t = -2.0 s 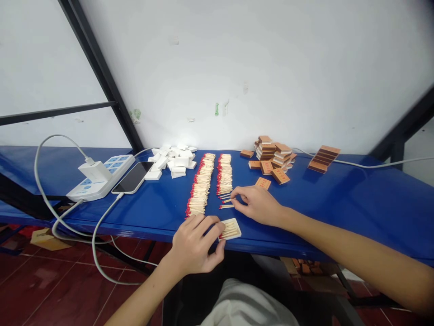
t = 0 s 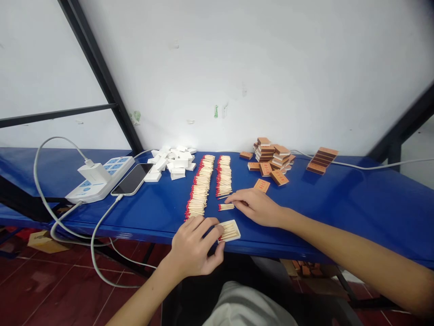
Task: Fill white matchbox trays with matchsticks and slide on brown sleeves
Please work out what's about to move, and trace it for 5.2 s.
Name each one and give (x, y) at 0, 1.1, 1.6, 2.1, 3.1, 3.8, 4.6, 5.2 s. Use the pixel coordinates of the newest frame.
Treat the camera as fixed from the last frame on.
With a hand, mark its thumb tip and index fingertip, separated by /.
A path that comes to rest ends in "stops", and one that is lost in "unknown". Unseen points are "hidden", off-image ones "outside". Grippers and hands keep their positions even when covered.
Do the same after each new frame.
right hand: (234, 201)/(224, 204) (232, 202)/(224, 198) (233, 202)/(226, 201) (233, 201)/(226, 201) (234, 201)/(224, 195) (237, 203)/(226, 199) (233, 204)/(227, 201) (226, 209)/(224, 206)

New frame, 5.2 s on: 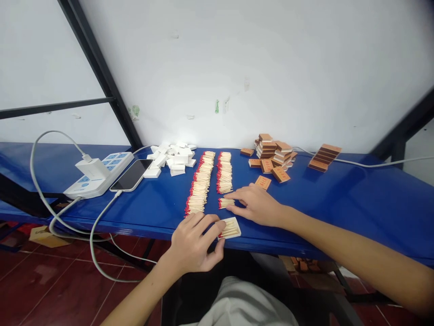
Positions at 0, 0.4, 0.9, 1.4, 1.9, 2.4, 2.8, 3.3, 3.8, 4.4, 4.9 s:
small bunch of red-tipped matchsticks: (227, 203) (226, 204) (227, 204) (228, 206) (228, 206) (229, 207) (230, 205) (229, 218) (227, 223) stops
left hand: (219, 237)/(225, 227) (219, 237)/(224, 227) (219, 237)/(226, 220) (219, 237)/(226, 222) (219, 237)/(225, 224) (219, 237)/(225, 226) (218, 237)/(225, 224) (218, 233)/(223, 217) (219, 235)/(224, 220) (219, 234)/(224, 223) (219, 234)/(223, 226)
right hand: (226, 206)/(223, 203) (227, 206)/(224, 207) (226, 205)/(226, 210) (228, 205)/(227, 207) (228, 207)/(224, 208) (231, 205)/(226, 209) (233, 206)/(227, 209) (231, 220)/(227, 224) (230, 223)/(227, 225) (238, 217)/(242, 222) (235, 211)/(243, 216)

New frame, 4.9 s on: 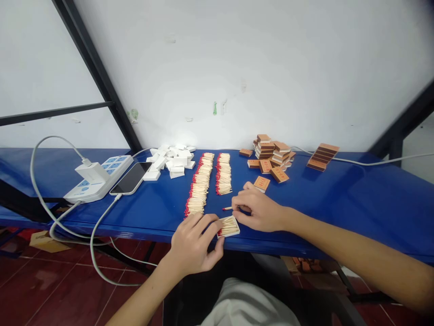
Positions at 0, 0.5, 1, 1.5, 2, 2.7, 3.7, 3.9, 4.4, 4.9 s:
left hand: (219, 236)/(223, 227) (218, 236)/(223, 227) (219, 236)/(225, 223) (218, 236)/(226, 219) (218, 233)/(222, 218) (218, 234)/(223, 224) (220, 233)/(225, 227) (220, 234)/(225, 229) (220, 235)/(225, 224) (220, 234)/(225, 225)
right hand: (235, 212)/(242, 217) (232, 215)/(236, 219) (233, 206)/(234, 209) (234, 204)/(237, 209) (229, 215)/(231, 219) (231, 208)/(232, 209) (231, 217)/(227, 217) (230, 217)/(228, 218) (234, 220)/(236, 222) (234, 214)/(231, 218)

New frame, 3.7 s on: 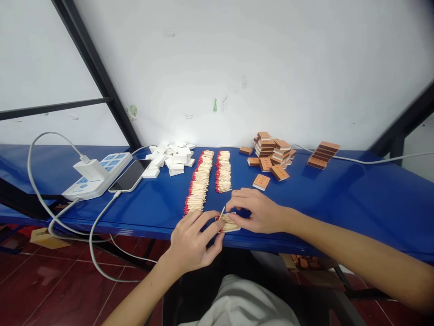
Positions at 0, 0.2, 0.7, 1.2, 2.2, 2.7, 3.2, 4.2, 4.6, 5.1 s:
right hand: (231, 215)/(226, 215) (230, 214)/(227, 216) (233, 217)/(235, 220) (233, 212)/(230, 216) (233, 197)/(225, 194) (233, 194)/(226, 194) (233, 192)/(234, 197) (240, 194)/(237, 195) (237, 196)/(234, 196) (230, 197)/(230, 199)

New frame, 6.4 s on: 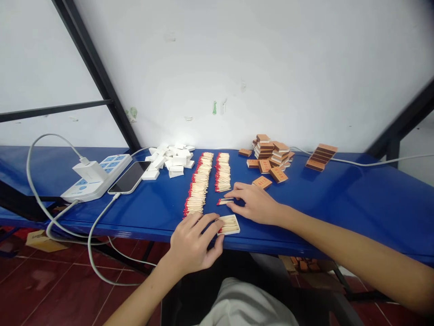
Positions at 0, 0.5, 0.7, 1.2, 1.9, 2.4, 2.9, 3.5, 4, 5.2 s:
small bunch of red-tipped matchsticks: (225, 202) (225, 203) (225, 204) (226, 205) (227, 206) (227, 214) (228, 218) (227, 222) stops
right hand: (229, 203)/(224, 200) (228, 203)/(224, 205) (228, 202)/(224, 204) (229, 203)/(231, 207) (230, 205)/(230, 207) (230, 213)/(231, 215) (230, 220)/(229, 222) (232, 220)/(233, 224) (232, 224)/(232, 226) (230, 221)/(232, 223)

